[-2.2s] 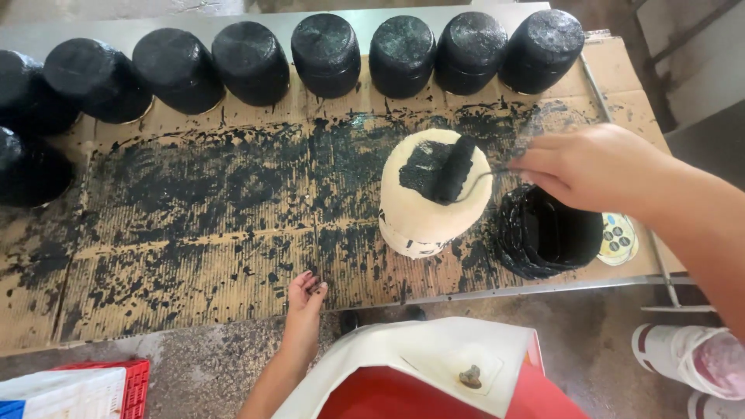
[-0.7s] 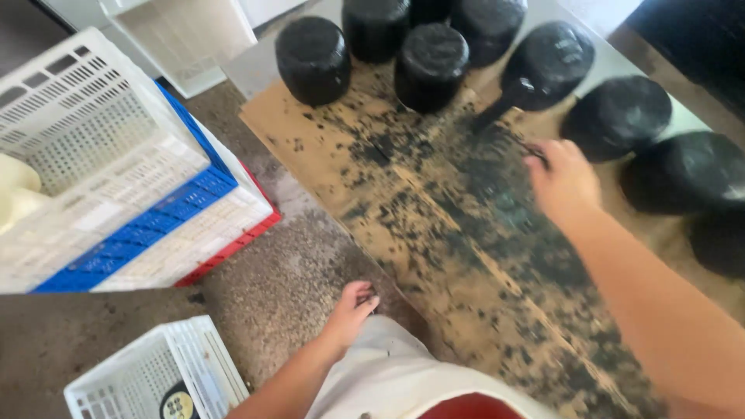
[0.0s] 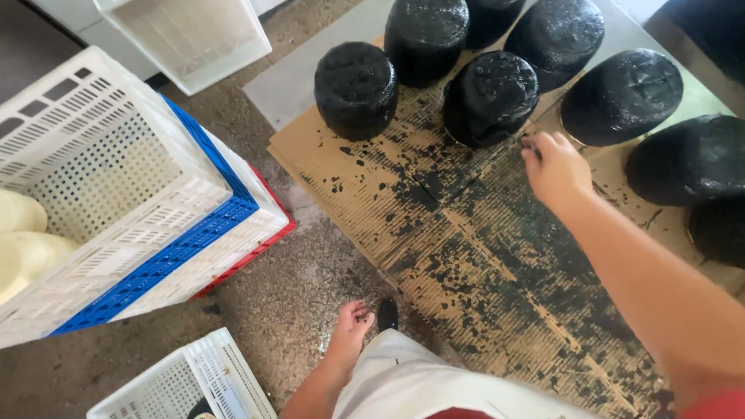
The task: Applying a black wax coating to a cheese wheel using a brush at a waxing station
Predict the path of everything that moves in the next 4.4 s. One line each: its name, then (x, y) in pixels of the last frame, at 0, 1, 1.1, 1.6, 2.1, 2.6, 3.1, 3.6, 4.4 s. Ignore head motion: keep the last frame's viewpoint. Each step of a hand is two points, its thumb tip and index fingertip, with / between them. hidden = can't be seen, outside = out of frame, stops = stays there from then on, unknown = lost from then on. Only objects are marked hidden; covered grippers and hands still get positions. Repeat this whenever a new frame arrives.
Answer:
small black paint roller: (480, 126) (388, 120) (402, 157) (645, 353) outside outside outside outside outside
left hand: (369, 315)/(364, 303) (365, 315)/(358, 305) (378, 314)/(368, 300) (471, 352)/(461, 329) outside outside outside outside outside
right hand: (528, 149)/(527, 145) (428, 158)/(423, 150) (444, 194)/(436, 183) outside/(673, 416) outside outside outside outside outside

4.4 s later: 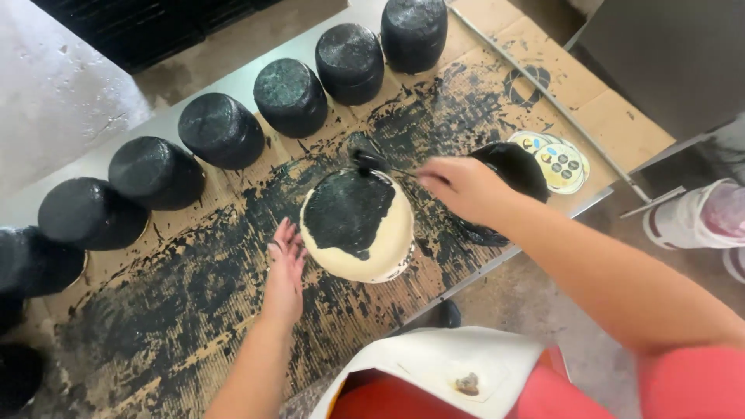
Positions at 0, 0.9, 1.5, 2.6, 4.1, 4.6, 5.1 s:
small black paint roller: (370, 162) (370, 207) (389, 160) (309, 201) (392, 171) (392, 181) (402, 191)
partly black-coated cheese wheel: (355, 223) (353, 226) (357, 223) (358, 222) (338, 237) (331, 240) (341, 241)
left hand: (269, 240)/(287, 218) (293, 239)/(306, 208) (313, 274)/(315, 244) (357, 266)/(314, 245) (338, 288)/(304, 264) (336, 295)/(301, 263) (355, 284)/(302, 276)
right hand: (421, 183)/(418, 179) (434, 217)/(424, 217) (443, 192)/(434, 185) (352, 193)/(356, 188) (434, 202)/(431, 203) (435, 205)/(427, 207) (442, 221)/(433, 220)

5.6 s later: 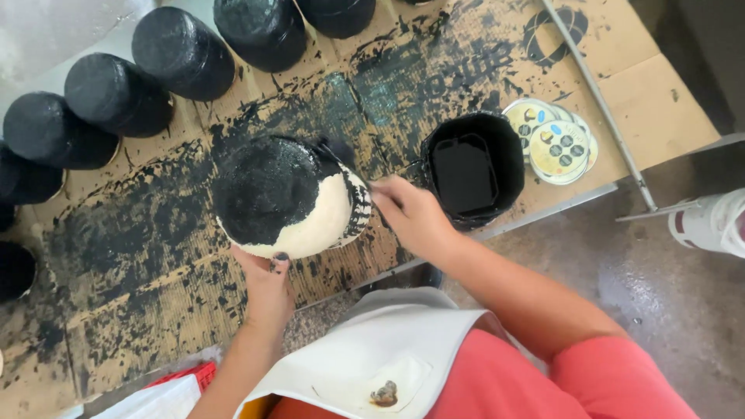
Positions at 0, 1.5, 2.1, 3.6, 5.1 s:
small black paint roller: (340, 155) (359, 195) (358, 201) (343, 166) (301, 194)
partly black-coated cheese wheel: (282, 198) (283, 194) (282, 190) (282, 198) (292, 186)
left hand: (288, 246)/(233, 227) (201, 237)/(227, 199) (205, 222)/(235, 193) (263, 256)/(243, 222) (270, 256)/(244, 230)
right hand: (379, 199)/(372, 190) (393, 245)/(388, 234) (394, 246)/(390, 248) (373, 221)/(367, 210) (348, 265)/(345, 249)

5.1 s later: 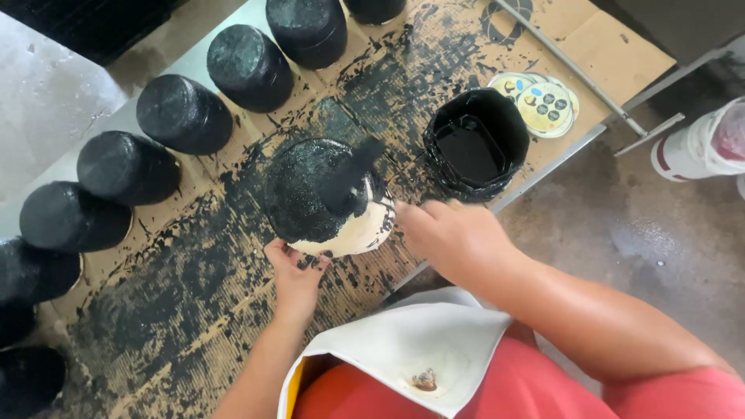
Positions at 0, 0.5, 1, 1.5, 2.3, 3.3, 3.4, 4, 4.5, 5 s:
small black paint roller: (353, 175) (347, 184) (369, 155) (393, 172) (389, 164) (372, 155) (383, 142) (475, 132) (470, 136) (496, 136)
partly black-coated cheese wheel: (321, 196) (324, 197) (317, 199) (310, 200) (299, 206) (329, 203) stops
left hand: (319, 264)/(288, 247) (322, 262)/(289, 245) (316, 263)/(289, 248) (309, 269)/(282, 254) (294, 280)/(267, 267) (291, 285)/(305, 253) (294, 291)/(305, 255) (301, 324)/(309, 293) (305, 342)/(320, 308) (314, 325)/(325, 294)
right hand: (411, 228)/(405, 214) (406, 232)/(403, 225) (418, 205)/(414, 197) (428, 214)/(425, 213) (426, 199)/(427, 201) (417, 186)/(407, 174) (435, 175)/(420, 158) (503, 131)/(490, 132) (496, 119)/(485, 126) (557, 131)/(541, 127)

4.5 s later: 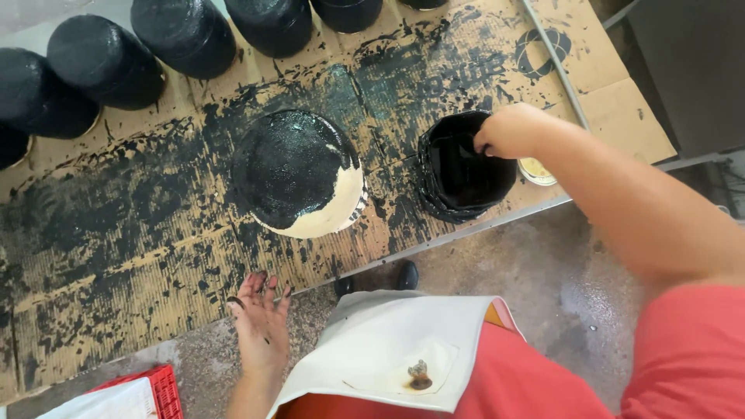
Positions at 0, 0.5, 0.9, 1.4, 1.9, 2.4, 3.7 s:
small black paint roller: (461, 157) (484, 167) (474, 172) (461, 182) (353, 178) (351, 188) (367, 178)
left hand: (226, 304)/(255, 274) (240, 291)/(264, 262) (243, 290)/(269, 262) (242, 303)/(269, 272) (222, 286)/(248, 260) (193, 271)/(226, 249) (205, 170)/(248, 158)
right hand: (491, 150)/(479, 152) (541, 183)/(529, 174) (523, 196)/(514, 192) (504, 211)/(500, 210) (411, 232)/(407, 214) (395, 255)/(393, 233) (399, 222)/(396, 226)

